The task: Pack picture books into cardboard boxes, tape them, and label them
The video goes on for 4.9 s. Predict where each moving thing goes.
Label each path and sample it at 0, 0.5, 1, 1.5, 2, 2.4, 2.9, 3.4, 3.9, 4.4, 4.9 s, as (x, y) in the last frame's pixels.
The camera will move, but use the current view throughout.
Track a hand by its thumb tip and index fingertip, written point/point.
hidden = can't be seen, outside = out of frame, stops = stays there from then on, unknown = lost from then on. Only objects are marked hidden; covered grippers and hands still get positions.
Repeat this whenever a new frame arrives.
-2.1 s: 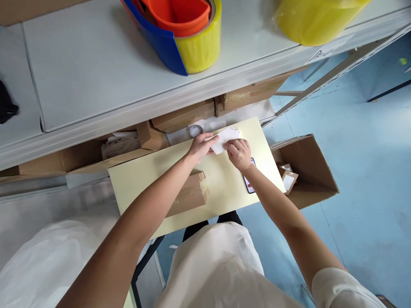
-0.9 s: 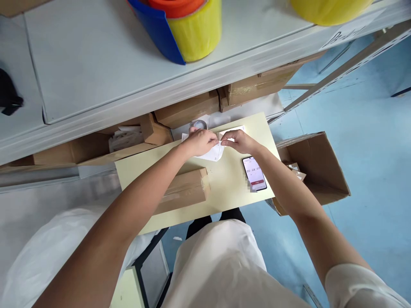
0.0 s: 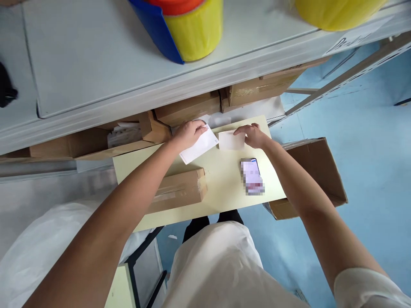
white adhesive label: (198, 145) (181, 206) (107, 268) (71, 306) outside (97, 296) (100, 297) (107, 296) (99, 299) (78, 296) (104, 280)
left hand: (207, 130)/(205, 134) (173, 200)/(181, 178) (92, 307)/(115, 276) outside outside outside outside outside outside outside (105, 299)/(102, 302)
right hand: (244, 140)/(233, 135) (197, 195)/(203, 172) (113, 304)/(85, 300) outside outside outside outside outside outside outside outside/(127, 302)

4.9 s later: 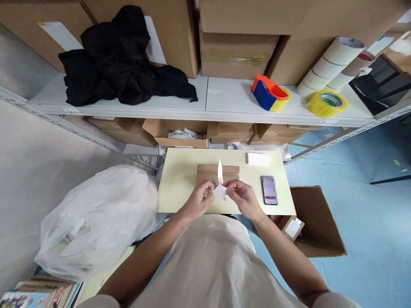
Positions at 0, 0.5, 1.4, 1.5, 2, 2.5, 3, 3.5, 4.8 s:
white adhesive label: (221, 178) (229, 179) (236, 183) (234, 179) (224, 177) (225, 183) (218, 179) (218, 175) (217, 175)
white label backing paper: (217, 190) (199, 175) hidden hidden hidden hidden hidden hidden hidden
left hand: (215, 191)/(210, 194) (184, 169)/(180, 171) (186, 134)/(186, 131) (198, 148)/(197, 145) (216, 183)/(214, 188) (209, 182)/(207, 186) (205, 179)/(204, 182) (207, 175)/(205, 178) (210, 184)/(211, 169)
right hand: (228, 190)/(228, 194) (246, 180)/(247, 184) (247, 180)/(247, 184) (243, 178)/(244, 182) (227, 185)/(225, 183) (241, 182)/(240, 185) (230, 177)/(230, 181) (231, 174)/(231, 170) (221, 185)/(227, 170)

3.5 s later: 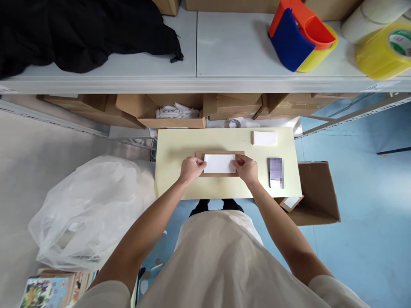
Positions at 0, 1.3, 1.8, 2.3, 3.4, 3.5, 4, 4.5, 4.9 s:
white adhesive label: (220, 163) (218, 164) (219, 165) (216, 169) (367, 239) (367, 238) hidden hidden hidden
small taped cardboard box: (220, 163) (220, 163) (217, 166) (212, 172) (397, 255) (396, 254) hidden hidden hidden
left hand: (206, 164)/(205, 167) (211, 174)/(210, 156) (200, 168)/(190, 155) (195, 168)/(194, 158) (370, 224)/(349, 204) (368, 225)/(348, 202) (284, 207)/(281, 196) (178, 223)/(178, 211) (144, 253)/(144, 240)
right hand: (234, 161)/(235, 157) (223, 176)/(230, 157) (240, 170)/(246, 159) (244, 171)/(242, 166) (390, 275)/(381, 264) (380, 266)/(380, 265) (318, 215)/(309, 206) (212, 203)/(208, 197) (169, 225)/(167, 224)

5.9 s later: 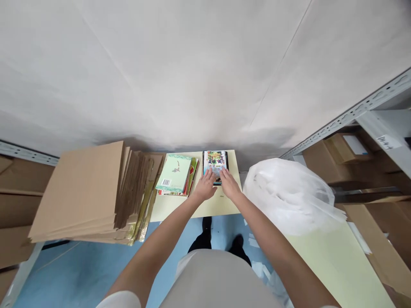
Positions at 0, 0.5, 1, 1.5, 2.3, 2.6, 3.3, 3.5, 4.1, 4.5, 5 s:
picture book with blue front and pink back: (216, 164) (214, 168) (215, 189) (219, 204) (306, 261) outside outside outside outside outside outside
left hand: (216, 188)/(215, 175) (212, 188)/(214, 178) (215, 185)/(222, 178) (212, 201)/(210, 204) (306, 269)/(293, 256) outside/(352, 298) outside outside outside outside outside
right hand: (224, 183)/(219, 170) (222, 183)/(216, 176) (226, 189)/(218, 190) (236, 202)/(228, 197) (336, 294)/(321, 282) outside outside outside outside outside outside

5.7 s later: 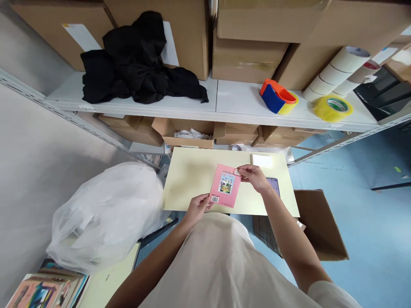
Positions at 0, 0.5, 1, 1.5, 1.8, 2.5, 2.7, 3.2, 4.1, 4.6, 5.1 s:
picture book with blue front and pink back: (225, 186) (228, 186) (227, 184) (230, 190) (226, 185) (225, 185) (225, 185) (221, 186) (227, 182) (230, 183) (235, 192)
left hand: (212, 198)/(214, 196) (213, 198)/(213, 196) (215, 200)/(215, 200) (216, 197)/(216, 198) (212, 197)/(212, 197) (211, 198)/(212, 199) (214, 200)/(213, 198) (220, 205)/(221, 199) (212, 195)/(217, 195) (215, 197)/(214, 197) (222, 202)/(222, 202)
right hand: (239, 169)/(238, 171) (245, 170)/(241, 171) (239, 171)/(239, 172) (231, 169)/(229, 170) (243, 169)/(243, 176) (238, 170)/(240, 175) (238, 170)/(240, 175) (235, 171)/(234, 173) (243, 164)/(240, 162) (247, 163)/(243, 162) (237, 171)/(233, 166)

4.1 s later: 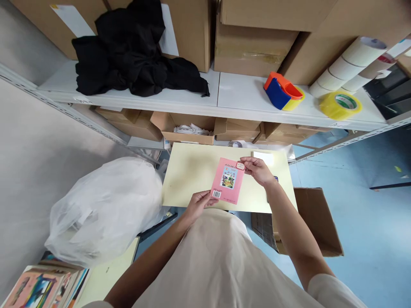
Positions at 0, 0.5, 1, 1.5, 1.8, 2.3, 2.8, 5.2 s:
picture book with blue front and pink back: (227, 181) (230, 181) (236, 192) (213, 177) (202, 174) (187, 159) (180, 150) (192, 152)
orange and blue tape dispenser with yellow tape: (284, 92) (284, 92) (284, 92) (284, 92) (284, 92) (284, 92) (284, 92) (277, 98)
left hand: (212, 194)/(217, 193) (214, 195)/(214, 195) (222, 200)/(222, 200) (203, 197)/(204, 191) (195, 184)/(198, 183) (183, 170)/(186, 170) (171, 161)/(175, 158) (288, 101)/(283, 95)
right hand: (244, 162)/(242, 160) (248, 162)/(245, 161) (238, 169)/(234, 164) (226, 163)/(227, 166) (219, 159)/(216, 163) (197, 164)/(197, 165) (187, 157)/(186, 158) (305, 98)/(308, 91)

